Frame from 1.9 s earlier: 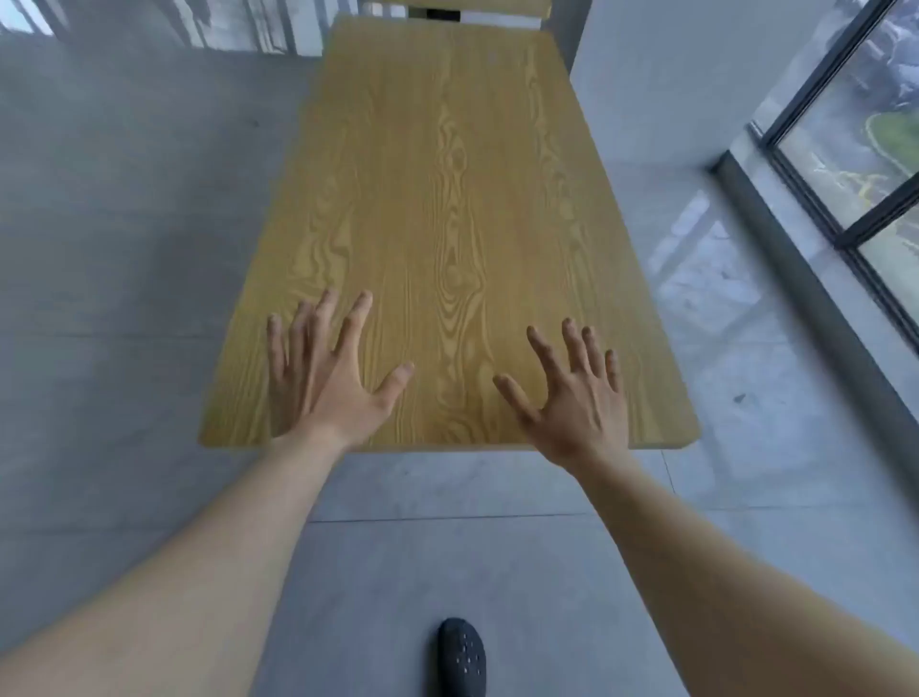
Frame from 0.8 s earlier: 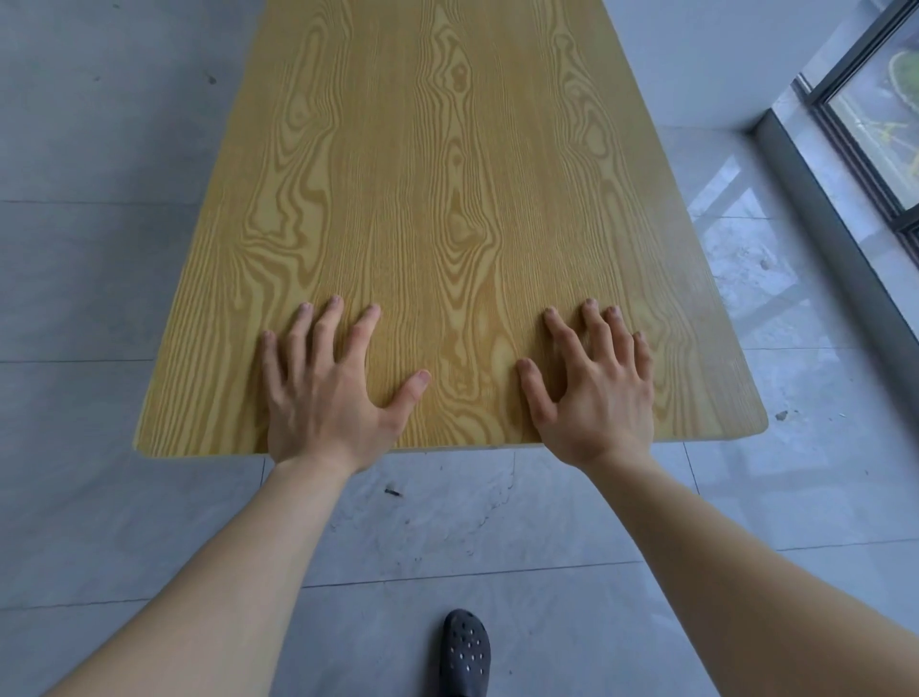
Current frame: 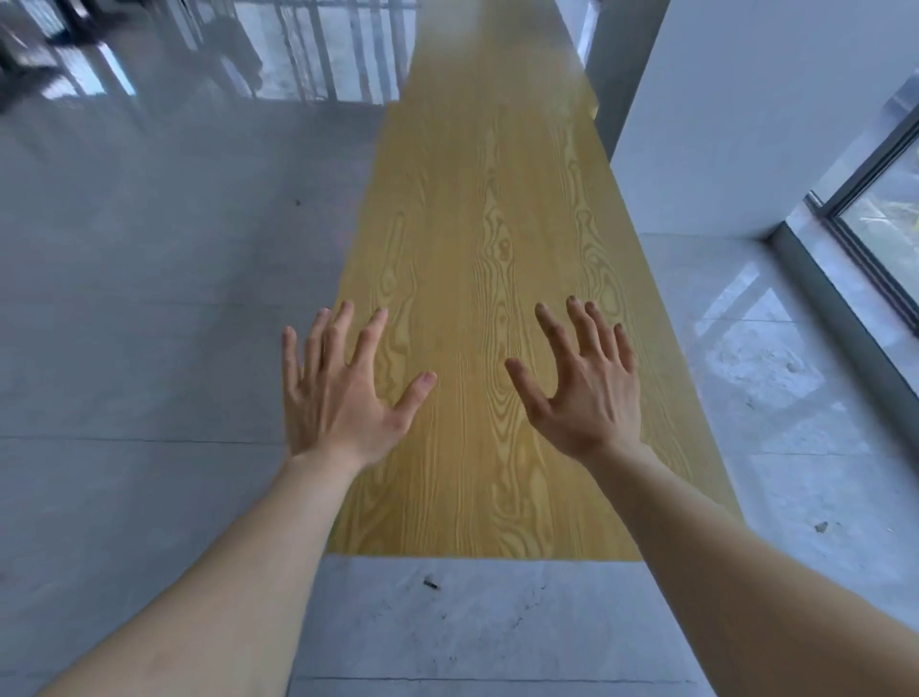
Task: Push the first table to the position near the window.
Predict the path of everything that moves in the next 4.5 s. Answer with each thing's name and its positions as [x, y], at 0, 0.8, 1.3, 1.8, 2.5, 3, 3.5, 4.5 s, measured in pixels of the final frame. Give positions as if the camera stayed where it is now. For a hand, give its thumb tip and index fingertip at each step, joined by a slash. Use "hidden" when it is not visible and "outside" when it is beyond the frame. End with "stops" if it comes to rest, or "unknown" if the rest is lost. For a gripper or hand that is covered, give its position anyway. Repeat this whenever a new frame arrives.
left hand: [428, 371]/[378, 309] outside outside outside outside outside outside outside
right hand: [513, 356]/[545, 302] outside outside outside outside outside outside outside

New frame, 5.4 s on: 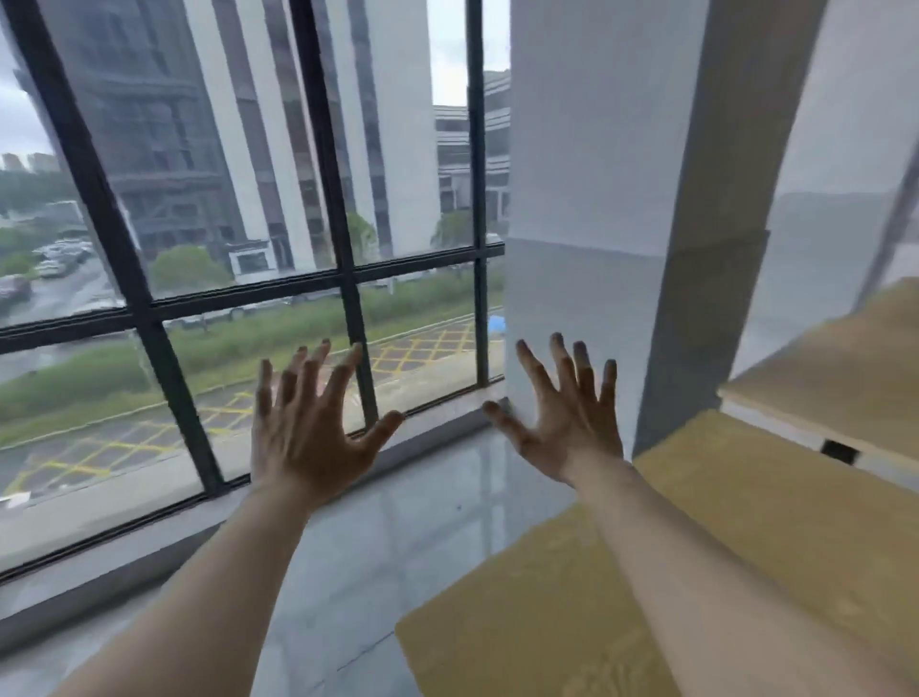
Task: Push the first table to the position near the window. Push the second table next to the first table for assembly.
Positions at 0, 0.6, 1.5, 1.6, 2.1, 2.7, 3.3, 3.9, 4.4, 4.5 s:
light wood-grain rectangular table: [711, 568] [711, 568] [693, 576] [690, 585] [715, 547] [712, 563] [744, 520] stops
left hand: [398, 413]/[357, 352] [611, 558]/[614, 480] outside/[576, 672] outside/[577, 680] outside/[614, 639] outside/[608, 650] [631, 574]/[644, 515] outside unknown
right hand: [489, 402]/[522, 338] [703, 613]/[809, 586] outside outside outside outside [682, 630]/[781, 622] unknown

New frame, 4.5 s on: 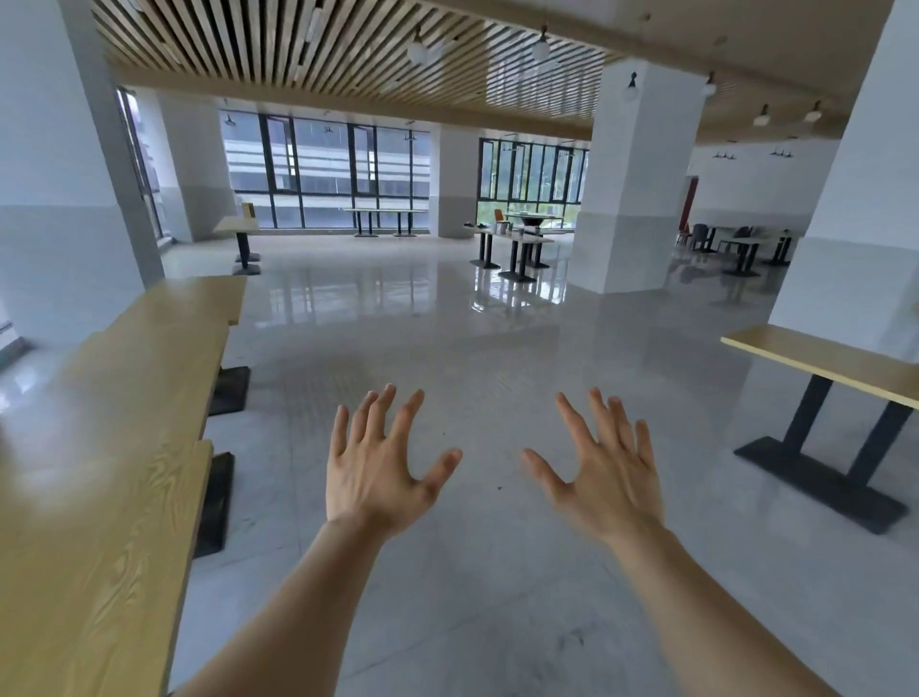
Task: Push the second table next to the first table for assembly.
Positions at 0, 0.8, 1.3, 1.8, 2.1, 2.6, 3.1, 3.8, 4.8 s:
light wood-grain rectangular table: [72, 596] [72, 596] [72, 596] [72, 596] [72, 596] outside outside [49, 504] outside
left hand: [455, 444]/[416, 383] [386, 292]/[359, 274] [290, 279]/[257, 269] [195, 343]/[146, 349] [183, 398]/[135, 410] [175, 477]/[131, 499] [152, 490]/[107, 516] [95, 452]/[38, 472] outside
right hand: [531, 449]/[564, 388] [417, 288]/[425, 271] [310, 279]/[304, 263] [206, 332]/[180, 319] [188, 390]/[156, 382] [177, 470]/[146, 469] [152, 478]/[122, 477] [112, 447]/[77, 442] outside

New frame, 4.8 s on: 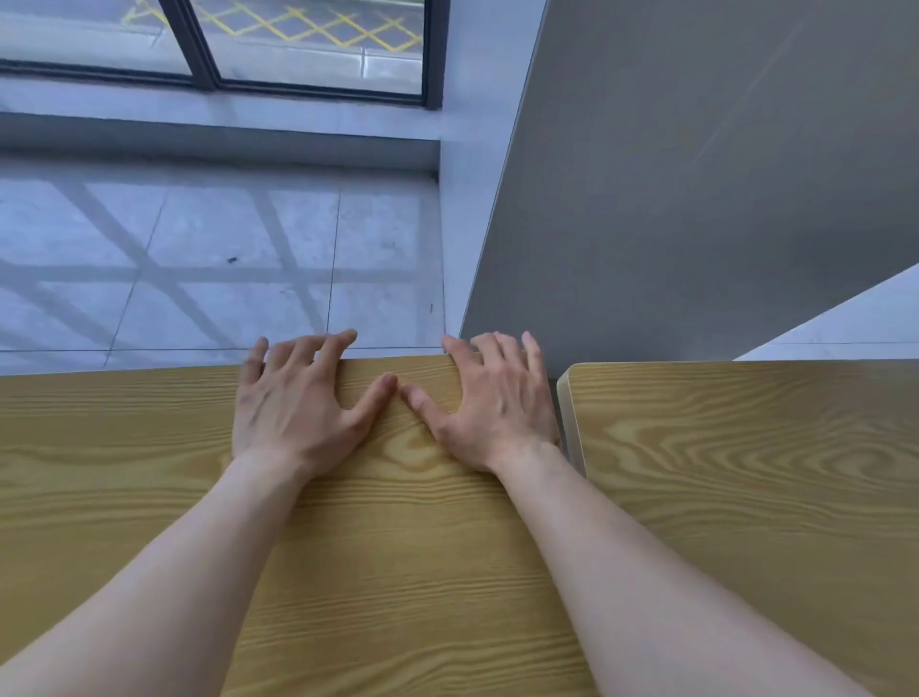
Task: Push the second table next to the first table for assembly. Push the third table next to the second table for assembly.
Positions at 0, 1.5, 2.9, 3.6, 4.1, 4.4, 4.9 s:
light wood-grain rectangular table: [172, 553] [121, 544] [121, 544] [121, 544] hidden hidden hidden
left hand: [389, 376]/[353, 337] [373, 521]/[325, 438] outside unknown
right hand: [407, 381]/[448, 339] [423, 522]/[468, 431] outside unknown

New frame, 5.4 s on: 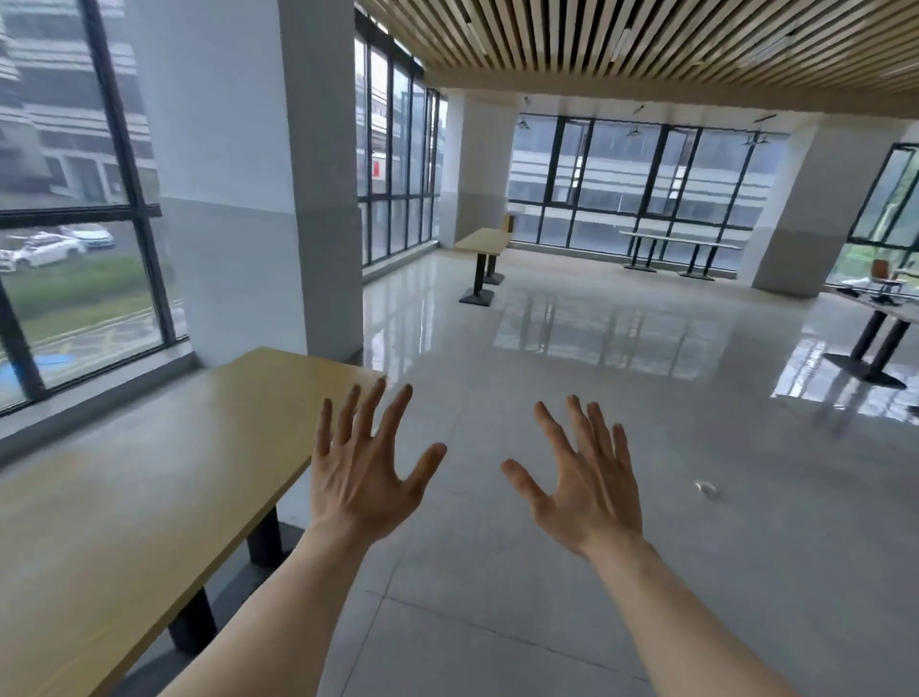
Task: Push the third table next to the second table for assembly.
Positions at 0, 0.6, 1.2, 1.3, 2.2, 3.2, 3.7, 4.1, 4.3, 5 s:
light wood-grain rectangular table: [151, 481] [151, 481] [151, 481] [151, 481] [157, 496] [200, 492] [200, 492] [200, 492] [182, 512] [139, 510]
left hand: [439, 443]/[406, 384] [117, 416]/[57, 400] [55, 584]/outside [74, 601]/[6, 622] [77, 618]/[18, 634] outside outside outside outside outside
right hand: [513, 456]/[545, 396] [195, 392]/[207, 351] [83, 571]/[74, 536] [90, 589]/[80, 558] [86, 613]/[83, 581] outside outside outside outside outside

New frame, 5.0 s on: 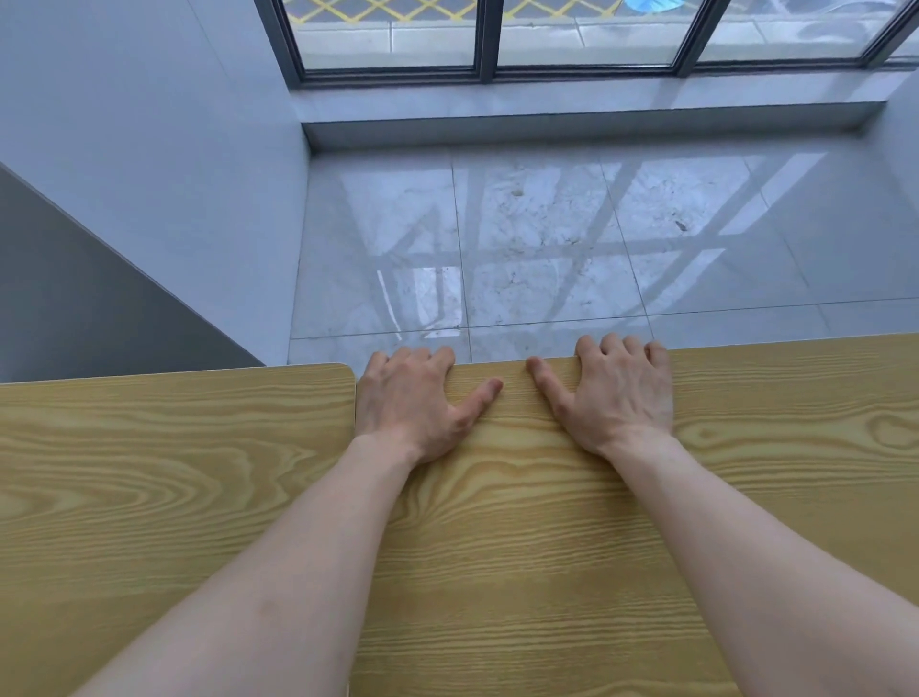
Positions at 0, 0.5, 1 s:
light wood-grain rectangular table: [754, 546] [760, 549] outside
left hand: [497, 381]/[448, 381] [490, 384]/[453, 344] outside/[391, 595]
right hand: [535, 361]/[586, 368] [548, 360]/[587, 338] outside/[589, 576]

